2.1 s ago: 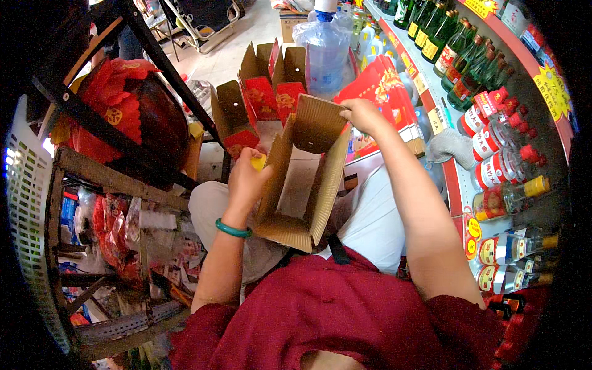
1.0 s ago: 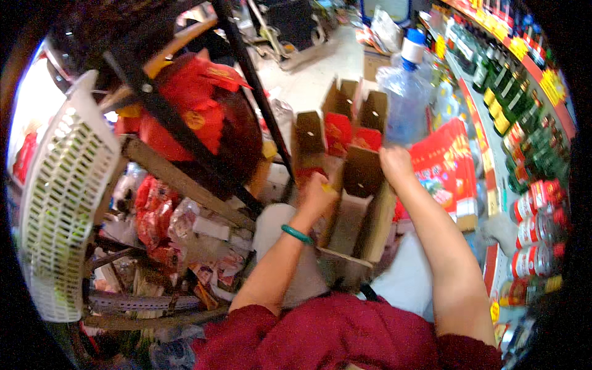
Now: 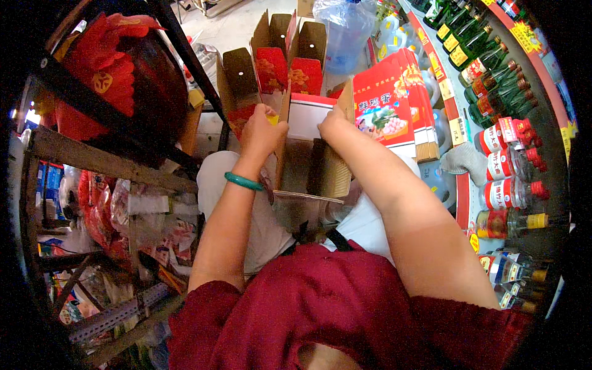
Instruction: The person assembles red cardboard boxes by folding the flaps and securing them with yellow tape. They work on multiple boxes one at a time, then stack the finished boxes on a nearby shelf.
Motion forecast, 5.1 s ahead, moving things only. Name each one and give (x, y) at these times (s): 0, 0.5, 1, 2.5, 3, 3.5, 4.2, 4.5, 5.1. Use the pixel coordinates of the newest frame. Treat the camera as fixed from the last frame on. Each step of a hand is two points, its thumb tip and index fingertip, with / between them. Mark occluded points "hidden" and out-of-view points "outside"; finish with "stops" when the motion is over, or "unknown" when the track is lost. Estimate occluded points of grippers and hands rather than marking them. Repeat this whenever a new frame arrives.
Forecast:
red cardboard box with white bottom flaps: (313, 148) (310, 147) (307, 145) (314, 143) (319, 141) (308, 144) (294, 142) (298, 141) (298, 146)
yellow tape roll: (273, 120) (268, 115) (265, 118) (260, 142) (240, 141) (198, 141) (216, 143) (223, 149) (231, 156)
left hand: (282, 123)/(268, 114) (279, 119)/(264, 111) (277, 122)/(264, 113) (269, 121)/(262, 123) (256, 144)/(240, 136) (219, 147)/(199, 136) (230, 142)/(217, 138) (234, 155)/(224, 143) (244, 172)/(230, 152)
right hand: (322, 131)/(324, 127) (327, 201)/(320, 172) (317, 154)/(320, 148) (355, 119)/(349, 113) (353, 100)/(343, 94) (330, 108)/(317, 99) (341, 108)/(341, 102) (345, 102)/(342, 98) (330, 107)/(326, 103)

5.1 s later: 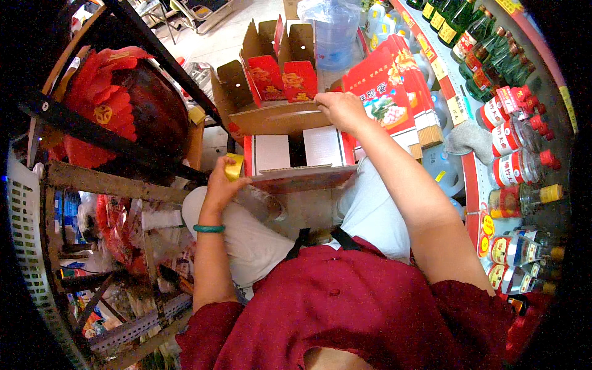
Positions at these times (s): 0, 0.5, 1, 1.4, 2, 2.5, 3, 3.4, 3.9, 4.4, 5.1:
left hand: (248, 180)/(233, 163) (250, 157)/(233, 153) (253, 156)/(235, 155) (252, 159)/(234, 157) (252, 160)/(236, 158) (254, 156)/(237, 155) (244, 161)/(236, 157) (243, 150)/(226, 153) (252, 160)/(234, 157) (267, 158)/(243, 152) (259, 158)/(236, 154)
right hand: (322, 106)/(318, 102) (323, 122)/(323, 117) (326, 127)/(324, 123) (326, 124)/(324, 118) (325, 130)/(322, 121) (320, 130)/(311, 123) (319, 163)/(306, 143) (318, 177)/(307, 153) (297, 158)/(297, 134) (299, 160)/(291, 138) (294, 176)/(290, 148)

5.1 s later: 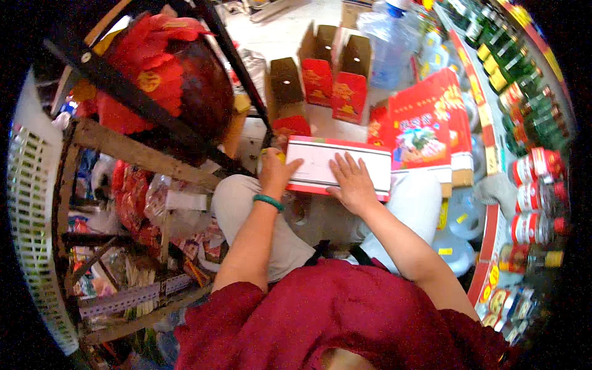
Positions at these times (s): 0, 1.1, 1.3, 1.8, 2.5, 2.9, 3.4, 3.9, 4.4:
yellow tape roll: (279, 156) (280, 141) (317, 145) (334, 158) (331, 153) (337, 150) (335, 155) (335, 148) (346, 150)
left hand: (300, 161)/(277, 151) (267, 130)/(267, 127) (292, 131)/(297, 129) (318, 136)/(322, 137) (269, 132)/(272, 131) (270, 139)/(272, 139) (271, 148)/(278, 147) (275, 144)/(277, 144) (272, 147)/(282, 144)
right hand: (331, 189)/(334, 160) (337, 184)/(340, 158) (337, 185)/(342, 157) (347, 180)/(346, 167) (339, 167)/(344, 157) (340, 173)/(344, 164) (331, 173)/(341, 166) (327, 142)/(337, 142) (328, 138)/(346, 138)

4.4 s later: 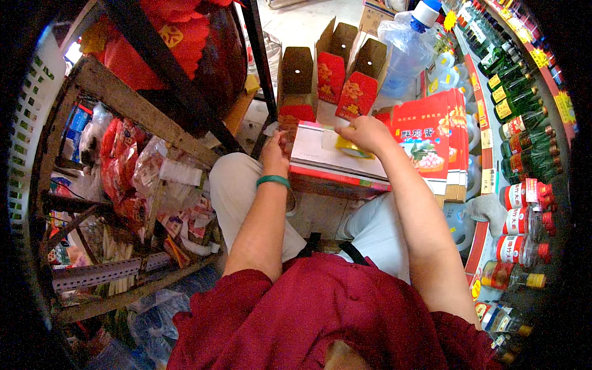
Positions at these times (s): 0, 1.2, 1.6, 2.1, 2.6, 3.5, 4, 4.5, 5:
yellow tape roll: (352, 145) (357, 148) (356, 148) (360, 151) (356, 147) (389, 156) (400, 165) (415, 177) (408, 180)
left hand: (274, 132)/(284, 131) (285, 128)/(284, 133) (293, 133)/(301, 142) (300, 146)/(296, 145) (302, 122)/(295, 122) (299, 130)/(291, 129) (297, 130)/(289, 129) stops
right hand: (336, 131)/(352, 134) (343, 133)/(361, 136) (343, 135)/(359, 137) (345, 135)/(361, 140) (341, 137)/(358, 141) (376, 149)/(394, 148) (398, 151)/(400, 162) (399, 160)/(414, 169) (392, 163)/(407, 170)

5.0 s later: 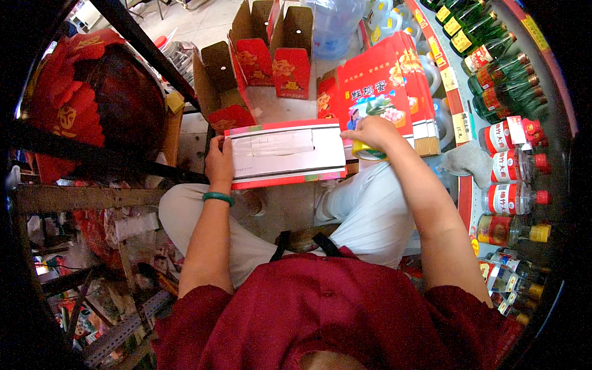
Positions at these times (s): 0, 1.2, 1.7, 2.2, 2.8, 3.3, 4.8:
yellow tape roll: (368, 150) (360, 153) (357, 152) (354, 158) (350, 162) stops
left hand: (228, 139)/(223, 138) (267, 137)/(254, 118) (301, 134)/(296, 114) (309, 125)/(295, 122) (311, 134)/(294, 130) (310, 144)/(296, 135) (226, 148)/(217, 154)
right hand: (343, 137)/(365, 138) (339, 141)/(358, 145) (337, 143)/(355, 143) (336, 147)/(349, 150) (334, 151)/(338, 138) (335, 157)/(332, 131) (335, 155)/(330, 132)

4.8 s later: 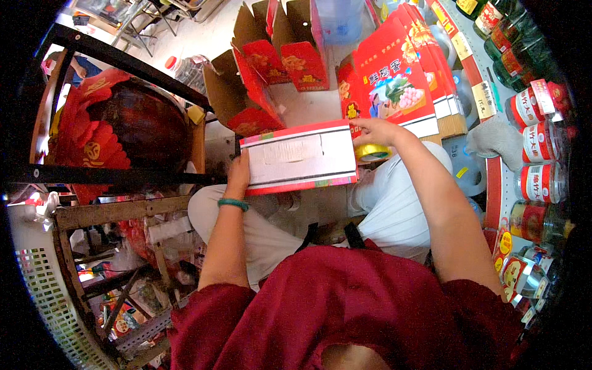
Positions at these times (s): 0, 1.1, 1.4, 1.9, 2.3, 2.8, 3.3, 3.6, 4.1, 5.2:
red cardboard box with white bottom flaps: (299, 157) (308, 109) (303, 105) (320, 107) (330, 108) (323, 110) stops
yellow tape roll: (372, 152) (360, 169) (335, 171) (341, 174) (337, 189) (330, 182) (332, 182) (329, 185) (332, 183) (327, 179)
left hand: (249, 150)/(243, 156) (263, 80)/(250, 80) (276, 100)/(261, 94) (312, 145)/(304, 141) (316, 146)/(303, 142) (310, 154)/(295, 153) (329, 169)/(322, 161) (327, 166)/(322, 161) (328, 165)/(328, 163) (326, 162)/(327, 163)
right hand: (355, 144)/(349, 121) (346, 148)/(360, 132) (325, 144)/(345, 134) (334, 157)/(352, 147) (334, 166)/(338, 170) (328, 159)/(332, 163) (329, 160)/(335, 164) (327, 160)/(336, 162) (334, 162)/(347, 170) (500, 86)/(500, 86)

